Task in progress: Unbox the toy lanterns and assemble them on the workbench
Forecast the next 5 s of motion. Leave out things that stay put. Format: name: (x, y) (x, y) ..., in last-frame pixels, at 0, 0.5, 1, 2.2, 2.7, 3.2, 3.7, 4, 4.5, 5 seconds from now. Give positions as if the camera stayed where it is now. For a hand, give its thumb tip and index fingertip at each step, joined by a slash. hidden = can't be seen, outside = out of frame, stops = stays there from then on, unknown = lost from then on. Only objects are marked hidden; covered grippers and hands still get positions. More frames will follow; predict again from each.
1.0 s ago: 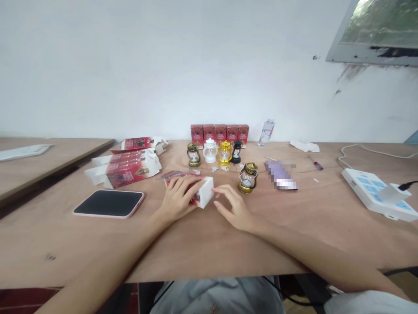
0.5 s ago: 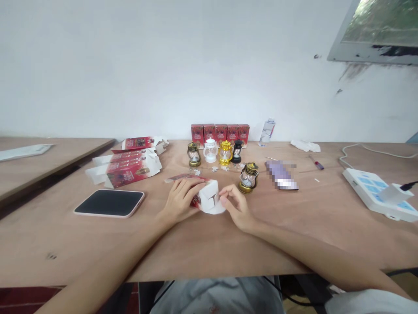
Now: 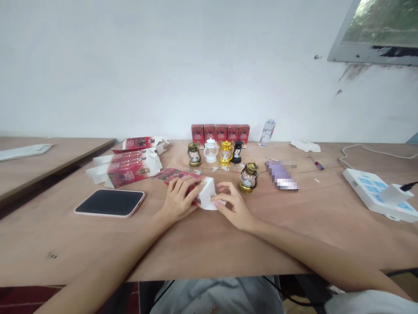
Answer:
red and white lantern box: (196, 188) (197, 188) (196, 190) (195, 190) (195, 191) (180, 182) (118, 159) (115, 161) (116, 157) (116, 157)
bronze toy lantern: (248, 178) (248, 178) (248, 178) (248, 178) (248, 178) (248, 178) (248, 178) (248, 174) (226, 195) (218, 187)
left hand: (201, 195)/(203, 184) (202, 196)/(205, 183) (204, 198)/(206, 186) (206, 197)/(206, 182) (210, 207)/(206, 184) (188, 188)/(190, 187) (136, 161)/(141, 150) (136, 161)/(134, 142) (228, 216)/(223, 190) (221, 198)/(212, 189)
right hand: (215, 204)/(209, 202) (215, 210)/(208, 196) (217, 206)/(213, 200) (216, 212)/(207, 205) (219, 207)/(210, 193) (220, 208)/(209, 197) (229, 192)/(221, 182) (237, 179)/(237, 165) (226, 194)/(234, 177) (229, 194)/(228, 195)

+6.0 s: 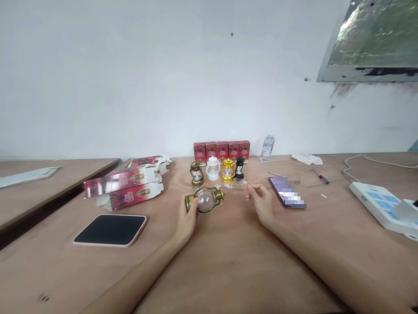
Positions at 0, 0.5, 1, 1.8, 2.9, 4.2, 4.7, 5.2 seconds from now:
bronze toy lantern: (205, 200) (207, 201) (208, 202) (210, 205) (209, 215) (210, 217) stops
left hand: (199, 198)/(197, 199) (200, 199)/(194, 194) (201, 200)/(195, 194) (203, 200)/(197, 193) (215, 216)/(216, 204) (214, 221)/(218, 208) (217, 219)/(218, 210) (217, 217)/(217, 209)
right hand: (250, 187)/(249, 191) (259, 189)/(255, 190) (263, 186)/(259, 186) (260, 186)/(258, 185) (223, 215)/(220, 213) (243, 192)/(241, 189) (223, 220)/(215, 217) (228, 222)/(212, 216)

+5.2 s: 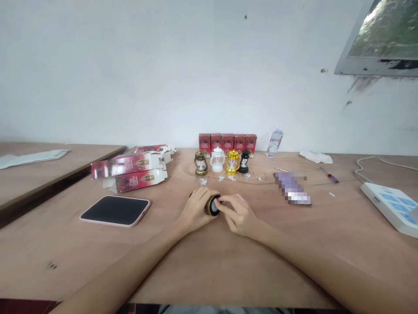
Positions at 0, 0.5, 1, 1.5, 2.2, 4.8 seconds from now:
bronze toy lantern: (210, 204) (211, 207) (212, 209) (212, 203) (213, 204) (206, 195)
left hand: (217, 206)/(219, 198) (217, 208)/(220, 201) (218, 210)/(221, 203) (215, 209)/(219, 197) (217, 210)/(220, 198) (212, 196)/(220, 191)
right hand: (228, 211)/(213, 204) (229, 210)/(218, 209) (221, 208)/(222, 212) (254, 174)/(254, 175) (263, 171)/(264, 168) (227, 199)/(238, 202)

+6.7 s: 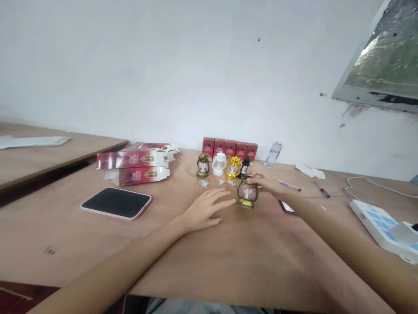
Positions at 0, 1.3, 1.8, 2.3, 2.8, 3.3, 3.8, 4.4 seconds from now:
bronze toy lantern: (248, 192) (260, 168) stops
red and white lantern box: (208, 146) (208, 146) (205, 147) (207, 123) (222, 199) (217, 194) (220, 194) (223, 192)
left hand: (221, 219)/(233, 205) (256, 238)/(275, 247) unknown
right hand: (246, 181)/(249, 179) (212, 147)/(212, 138) (205, 151)/(208, 144) (209, 129)/(221, 114) (241, 193)/(234, 185) (242, 195)/(236, 190) (231, 201)/(228, 196) (245, 188)/(243, 189)

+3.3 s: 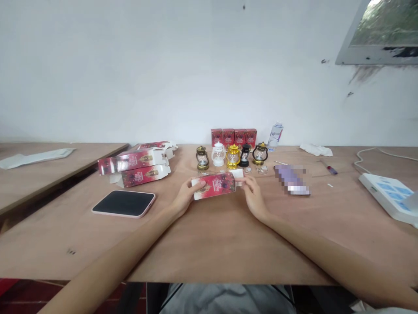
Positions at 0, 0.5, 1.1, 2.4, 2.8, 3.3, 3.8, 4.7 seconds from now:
red and white lantern box: (214, 185) (216, 185) (218, 183) (199, 181) (201, 183) (199, 186) (203, 192) (204, 194)
left hand: (207, 182)/(205, 179) (209, 189)/(203, 177) (213, 195)/(202, 178) (206, 194)/(208, 180) (208, 196)/(215, 184) (215, 202)/(224, 196) (216, 204)/(221, 184) (217, 208)/(218, 182)
right hand: (243, 182)/(237, 179) (232, 190)/(229, 186) (245, 175)/(243, 176) (234, 198)/(228, 185) (224, 204)/(221, 190) (225, 202)/(227, 196) (229, 198)/(227, 188) (234, 201)/(224, 200)

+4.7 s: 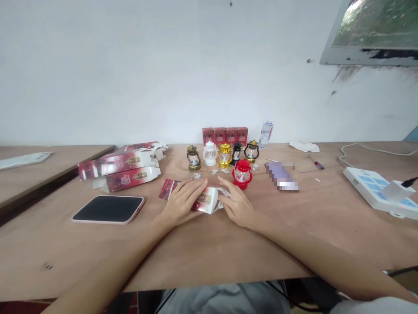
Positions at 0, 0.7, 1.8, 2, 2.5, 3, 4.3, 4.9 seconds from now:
red and white lantern box: (194, 195) (198, 194) (131, 150) stops
red toy lantern: (242, 174) (242, 174) (227, 185) (222, 187) (209, 183) (207, 185) (166, 168) (187, 182)
left hand: (208, 209)/(208, 182) (198, 200)/(210, 188) (217, 204)/(212, 179) (220, 204)/(216, 190) (207, 190)/(200, 178) (205, 190)/(199, 182) (178, 168)/(161, 158) (196, 186)/(191, 172)
right hand: (225, 200)/(216, 200) (223, 212)/(221, 219) (226, 192)/(230, 176) (229, 190)/(228, 183) (228, 187)/(226, 192) (223, 192)/(225, 195) (222, 181)/(224, 183) (198, 198)/(197, 194)

